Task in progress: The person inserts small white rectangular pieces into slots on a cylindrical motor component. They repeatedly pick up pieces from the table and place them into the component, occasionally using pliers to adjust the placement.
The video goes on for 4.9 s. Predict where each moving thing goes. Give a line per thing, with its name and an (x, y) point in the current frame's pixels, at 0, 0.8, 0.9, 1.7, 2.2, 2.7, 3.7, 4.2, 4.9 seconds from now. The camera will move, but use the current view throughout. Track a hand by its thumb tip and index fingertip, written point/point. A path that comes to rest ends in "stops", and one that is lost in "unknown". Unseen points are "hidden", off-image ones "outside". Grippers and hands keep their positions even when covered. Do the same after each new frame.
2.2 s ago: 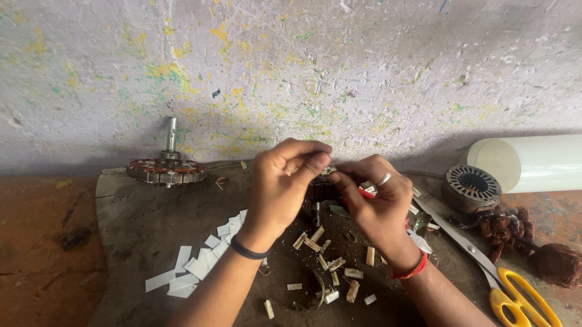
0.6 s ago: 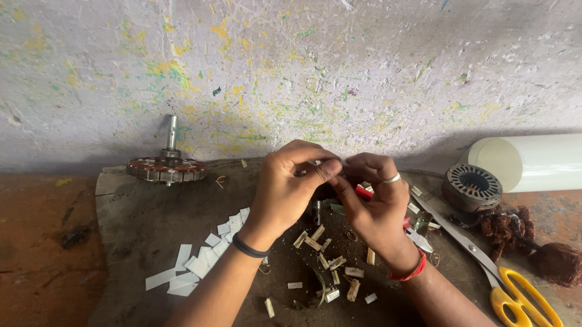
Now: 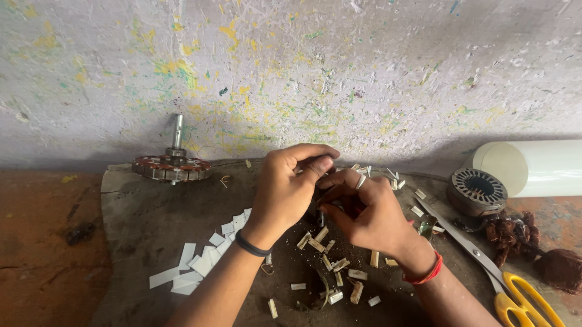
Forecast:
thin copper wire: (327, 173) (341, 160) (340, 160) (336, 159) (321, 167) (317, 178) (306, 149) (331, 167) (346, 163)
left hand: (331, 160)/(337, 151) (340, 160)/(337, 152) (339, 158)/(335, 149) (318, 145)/(321, 138) (303, 133)/(311, 149) (302, 138)/(302, 128) (303, 139)/(305, 129) (331, 159)/(339, 146) (342, 170)/(344, 160)
right hand: (329, 210)/(324, 186) (338, 172)/(343, 170) (343, 170)/(344, 167) (362, 165)/(363, 170) (346, 203)/(350, 210) (321, 232)/(315, 227) (299, 231)/(299, 197) (334, 179)/(331, 173) (351, 168)/(353, 158)

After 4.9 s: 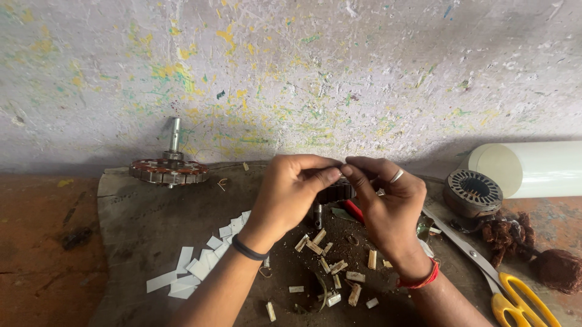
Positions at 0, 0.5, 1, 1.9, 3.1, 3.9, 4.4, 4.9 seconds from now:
thin copper wire: (343, 165) (335, 163) (333, 166) (357, 172) (341, 170) (332, 168) stops
left hand: (338, 173)/(341, 163) (333, 158)/(334, 155) (333, 162)/(333, 152) (348, 180)/(352, 173) (332, 171)/(335, 168) (329, 168)/(329, 164) (335, 168)/(335, 162) (333, 161)/(337, 160)
right hand: (348, 170)/(350, 161) (340, 174)/(339, 160) (335, 177)/(336, 160) (370, 156)/(372, 153) (352, 168)/(350, 160) (339, 173)/(334, 166) (331, 182)/(339, 176) (323, 193)/(320, 177)

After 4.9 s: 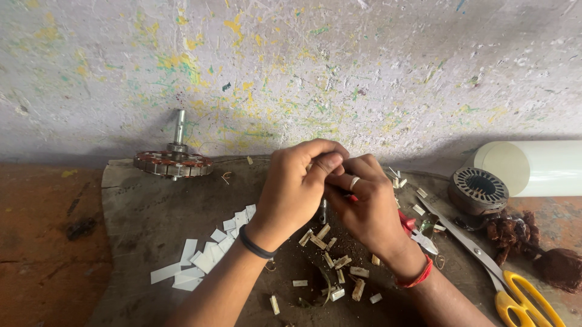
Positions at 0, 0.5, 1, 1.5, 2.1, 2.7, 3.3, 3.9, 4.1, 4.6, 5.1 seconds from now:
thin copper wire: (339, 166) (344, 163) (349, 163) (353, 163) (317, 169) (308, 173) (327, 171) (337, 173) (335, 172) (306, 156) (303, 195)
left hand: (339, 157)/(342, 156) (338, 153)/(345, 159) (343, 159)/(351, 162) (346, 163)/(353, 167) (313, 140)/(322, 142) (289, 144)/(300, 143) (317, 145)/(322, 142) (333, 162)/(338, 171) (327, 157)/(331, 168) (295, 138)/(299, 142) (295, 188)/(299, 197)
right hand: (327, 189)/(325, 174) (349, 162)/(351, 158) (359, 156)/(358, 158) (366, 152)/(365, 160) (325, 205)/(324, 207) (317, 202)/(313, 188) (336, 187)/(341, 188) (347, 185)/(346, 179) (348, 189)/(341, 180) (342, 203)/(326, 183) (347, 201)/(332, 179)

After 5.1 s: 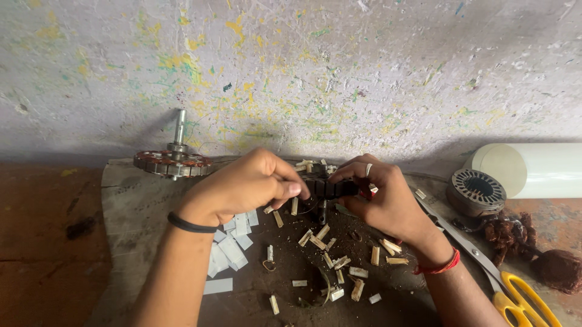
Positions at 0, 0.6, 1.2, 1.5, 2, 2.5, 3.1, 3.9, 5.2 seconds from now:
thin copper wire: (305, 196) (356, 241) (352, 239) (328, 232) (338, 172) (341, 165) (304, 160) (299, 167) (286, 160)
left hand: (296, 189)/(300, 198) (356, 247)/(351, 253) (347, 264)/(339, 264) (315, 235)/(320, 238) (332, 171)/(340, 176) (328, 154)/(334, 159) (297, 131)/(303, 134) (283, 136)/(291, 140) (253, 116)/(258, 119)
right hand: (347, 202)/(333, 180) (347, 205)/(342, 184) (350, 201)/(345, 186) (350, 202)/(344, 183) (338, 178)/(346, 165) (358, 164)/(356, 167) (333, 211)/(319, 185) (328, 211)/(317, 188) (321, 197)/(320, 181)

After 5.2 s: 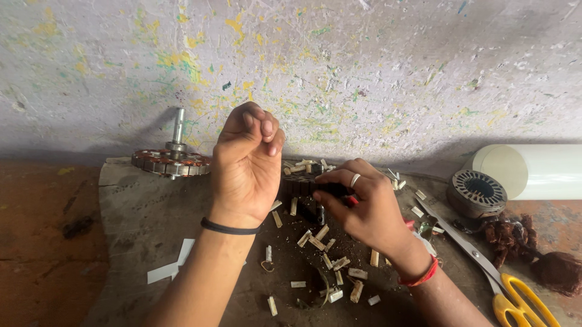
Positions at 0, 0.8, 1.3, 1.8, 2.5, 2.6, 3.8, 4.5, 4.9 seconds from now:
dark slotted motor stator with shaft: (316, 185) (319, 185) (325, 185) (330, 186) (350, 190) stops
thin copper wire: (286, 159) (306, 148) (298, 151) (329, 161) (352, 161) (352, 162) (353, 168) (353, 165) (363, 168)
left hand: (252, 114)/(258, 118) (265, 115)/(272, 117) (277, 128)/(286, 126) (319, 149)/(327, 144) (348, 161)/(352, 155) (347, 165)/(350, 157) (353, 171)/(346, 139) (366, 194)/(325, 117) (367, 179)/(361, 167)
right hand: (321, 196)/(321, 180) (358, 171)/(358, 173) (342, 193)/(344, 171) (339, 178)/(336, 167) (350, 171)/(356, 160) (353, 169)/(365, 158) (351, 176)/(352, 163) (358, 173)/(359, 158) (375, 160)/(369, 154)

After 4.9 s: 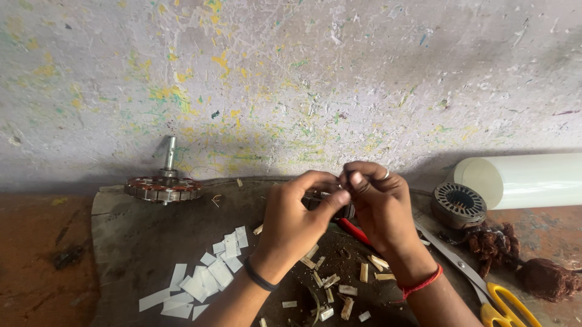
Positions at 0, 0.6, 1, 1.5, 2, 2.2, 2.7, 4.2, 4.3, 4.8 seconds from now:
thin copper wire: (345, 184) (344, 179) (333, 180) (336, 179) (333, 176) (335, 175) (335, 181) (316, 179) (318, 180) (325, 183)
left hand: (348, 195)/(342, 184) (333, 185)/(336, 181) (327, 180)/(329, 173) (331, 178)/(332, 175) (322, 178)/(328, 164) (326, 175)/(334, 169) (330, 182)/(333, 173) (310, 169)/(310, 162) (312, 170)/(311, 163) (306, 166)/(315, 167)
right hand: (357, 176)/(351, 171) (360, 170)/(356, 165) (342, 186)/(338, 175) (347, 183)/(349, 174) (344, 182)/(342, 174) (346, 183)/(348, 173) (338, 188)/(347, 180) (340, 212)/(334, 194) (341, 212)/(334, 194) (349, 191)/(341, 185)

